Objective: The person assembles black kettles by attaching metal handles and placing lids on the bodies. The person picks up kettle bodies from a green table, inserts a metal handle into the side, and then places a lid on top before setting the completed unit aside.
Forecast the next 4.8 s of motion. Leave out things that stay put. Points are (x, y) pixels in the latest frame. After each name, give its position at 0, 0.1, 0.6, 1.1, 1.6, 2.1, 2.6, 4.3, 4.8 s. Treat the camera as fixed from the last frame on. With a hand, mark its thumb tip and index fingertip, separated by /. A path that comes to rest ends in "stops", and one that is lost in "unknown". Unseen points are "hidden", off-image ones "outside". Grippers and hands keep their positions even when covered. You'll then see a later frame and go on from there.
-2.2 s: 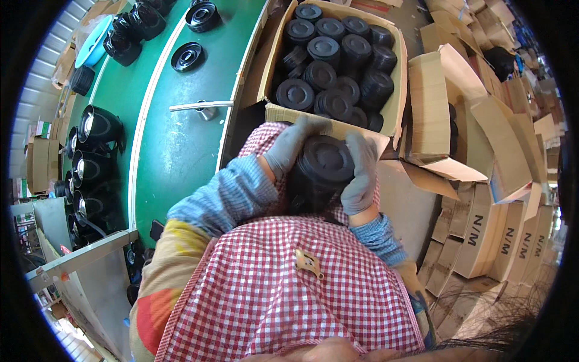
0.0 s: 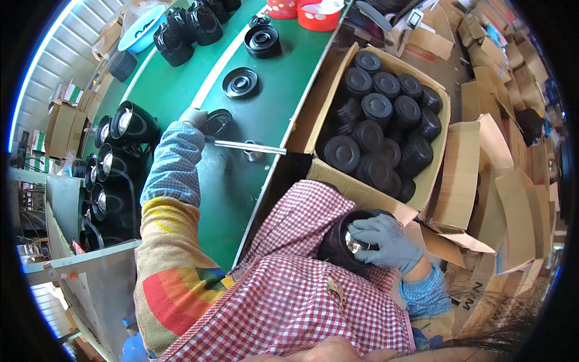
black kettle body: (351, 243) (353, 239) (352, 242) (352, 242) (348, 254) (347, 255) (357, 264) (336, 239) (337, 238)
round black plastic lid: (241, 83) (241, 83) (264, 74) (369, 224) (358, 240) (357, 238) (365, 244) hidden hidden
left hand: (205, 111)/(200, 116) (211, 97)/(203, 102) (252, 67)/(251, 54) (362, 198)/(378, 201) (360, 223)/(367, 223) (358, 226)/(365, 226) (364, 265)/(380, 212) (377, 216)/(381, 211) (378, 220)/(378, 211)
right hand: (359, 255)/(353, 236) (358, 253)/(354, 232) (406, 194)/(405, 174) (396, 238)/(380, 219) (372, 243)/(373, 244) (373, 238)/(368, 240) (390, 225)/(374, 202) (328, 262)/(319, 223) (328, 264)/(320, 231)

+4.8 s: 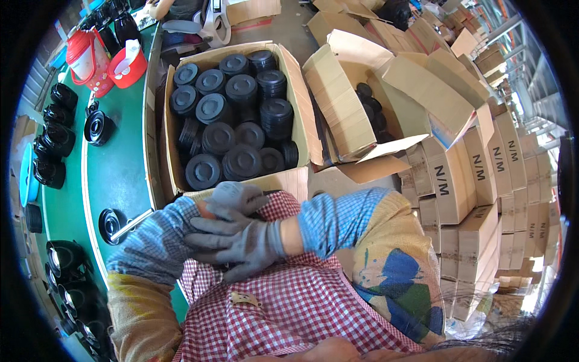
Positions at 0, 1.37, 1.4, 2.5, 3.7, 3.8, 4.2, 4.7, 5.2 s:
black kettle body: (226, 253) (246, 252) (246, 252) (182, 218) (61, 161) stops
black kettle body: (66, 260) (66, 260) (66, 260) (66, 260) (61, 250) (60, 256) (92, 240) (246, 254) (240, 240)
round black plastic lid: hidden (243, 236) (244, 236) (201, 244) hidden hidden hidden hidden hidden
left hand: (263, 209)/(263, 198) (251, 217)/(263, 206) (248, 215)/(261, 201) (143, 253)/(157, 241) (69, 250)/(59, 246) (68, 250)/(59, 245) (118, 256)/(105, 249) (252, 265)/(257, 248) (236, 248)/(235, 235)
right hand: (237, 279)/(202, 260) (259, 261)/(221, 244) (262, 259)/(223, 243) (188, 256)/(161, 213) (257, 194)/(253, 186) (254, 196)/(250, 188) (261, 204)/(252, 187) (267, 177)/(267, 162) (240, 168)/(246, 144)

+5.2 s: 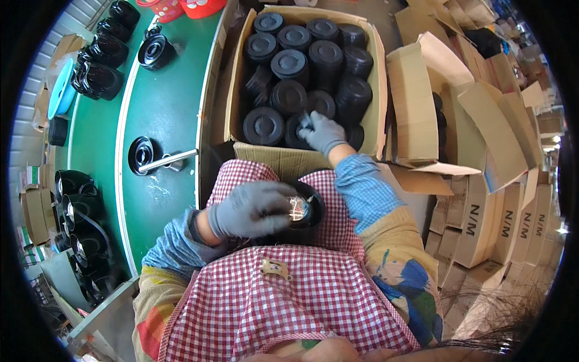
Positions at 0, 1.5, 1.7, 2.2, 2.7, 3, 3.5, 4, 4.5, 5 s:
black kettle body: (291, 214) (290, 231) (288, 238) (298, 240) (283, 236) (285, 232) (289, 231) (277, 227) (275, 226) (290, 221)
round black plastic lid: (303, 129) (294, 219) (299, 225) (304, 230) (290, 226) (289, 219) (291, 213) (291, 215) stops
metal T-handle wrench: (170, 161) (170, 161) (170, 161) (170, 161) (170, 161) (170, 161) (170, 161) (170, 161) (170, 161) (182, 146)
left hand: (284, 221)/(287, 207) (284, 206)/(286, 169) (300, 234)/(300, 175) (296, 228)/(293, 174) (286, 204)/(283, 162) (288, 193)/(283, 173) (312, 190)/(316, 187) (323, 186)/(322, 179) (328, 179)/(323, 174) (172, 160)/(168, 158)
right hand: (303, 134)/(316, 112) (313, 207)/(306, 190) (315, 215)/(304, 191) (302, 232)/(298, 200) (302, 249)/(298, 210) (309, 250)/(299, 201) (291, 242)/(264, 200) (268, 250)/(244, 222) (270, 249)/(248, 221) (299, 171)/(292, 137)

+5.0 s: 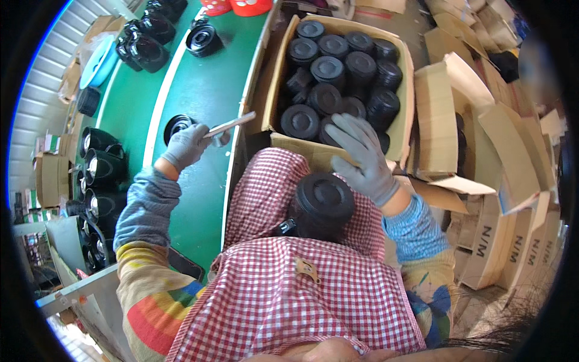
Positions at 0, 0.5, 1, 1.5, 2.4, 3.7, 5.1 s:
black kettle body: (317, 214) (317, 214) (317, 214) (317, 214) (317, 214) (148, 105) hidden
black kettle body: (100, 142) (100, 142) (100, 142) (100, 142) (100, 142) (100, 142) (101, 95)
round black plastic lid: (325, 196) (325, 196) (325, 196) (325, 196) hidden (171, 114) hidden
metal T-handle wrench: (222, 129) (331, 180) (335, 192) (334, 184) (333, 168) (218, 102) (209, 104)
left hand: (210, 140)/(206, 138) (319, 177)/(322, 167) (322, 191)/(332, 182) (342, 149)/(341, 150) (345, 233)/(336, 224) (133, 125)/(138, 119) (108, 124)/(99, 113)
right hand: (336, 159)/(333, 128) (355, 193)/(347, 168) (357, 210)/(350, 188) (327, 215)/(299, 169) (328, 163)/(325, 169) (238, 101)/(241, 100) (348, 166)/(343, 151)

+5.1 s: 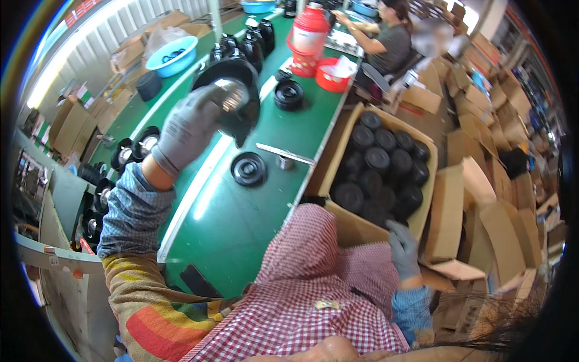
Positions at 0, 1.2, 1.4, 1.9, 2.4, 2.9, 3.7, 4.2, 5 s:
black kettle body: (226, 98) (354, 266) (358, 263) (360, 258) (360, 258) (360, 258) (360, 266) (357, 268) (356, 267)
round black plastic lid: (348, 196) (348, 196) (348, 196) (346, 196) (344, 181) (371, 181) stops
round black plastic lid: hidden hidden hidden hidden hidden hidden (381, 240) (377, 250) (373, 252)
left hand: (215, 128)/(216, 112) (343, 250)/(366, 239) (353, 239)/(371, 235) (348, 202)/(346, 187) (343, 190)/(348, 176) (360, 194)/(368, 178) (362, 279)/(371, 263) (370, 230)/(376, 238) (369, 245)/(374, 244)
right hand: (391, 233)/(389, 222) (382, 277)/(387, 262) (370, 260)/(372, 244) (385, 242)/(385, 231) (405, 231)/(404, 223) (402, 220)/(408, 205) (383, 248)/(389, 236) (391, 254)/(380, 244) (383, 248)/(373, 246)

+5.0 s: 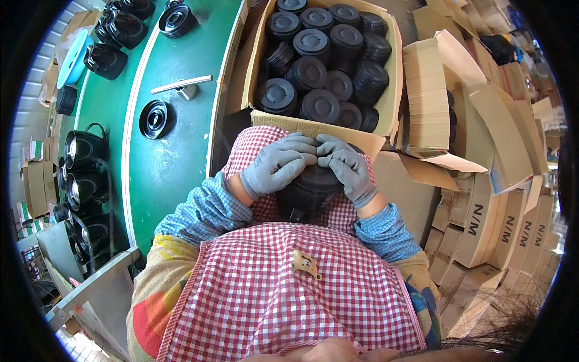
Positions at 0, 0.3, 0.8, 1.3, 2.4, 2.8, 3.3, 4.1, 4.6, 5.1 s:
black kettle body: (306, 192) (304, 195) (309, 201) (303, 196) (294, 201) (301, 201) (303, 202) (303, 199) (305, 201) (309, 202)
round black plastic lid: (317, 172) (319, 172) (318, 177) (305, 168) (305, 179) (305, 182) (306, 184) (311, 173) (310, 172) (317, 171)
left hand: (303, 165)/(316, 160) (311, 180)/(312, 122) (316, 178)/(310, 119) (303, 162)/(307, 124) (333, 149)/(329, 148) (335, 161)/(346, 150) (324, 163)/(334, 159) (293, 154)/(307, 143) (239, 111)/(254, 104) (289, 132)/(310, 136)
right hand: (332, 163)/(318, 161) (337, 169)/(317, 139) (329, 189)/(320, 150) (321, 204)/(313, 159) (291, 224)/(261, 191) (320, 213)/(287, 188) (319, 217)/(284, 194) (340, 172)/(316, 147) (398, 169)/(415, 151) (372, 172)/(377, 148)

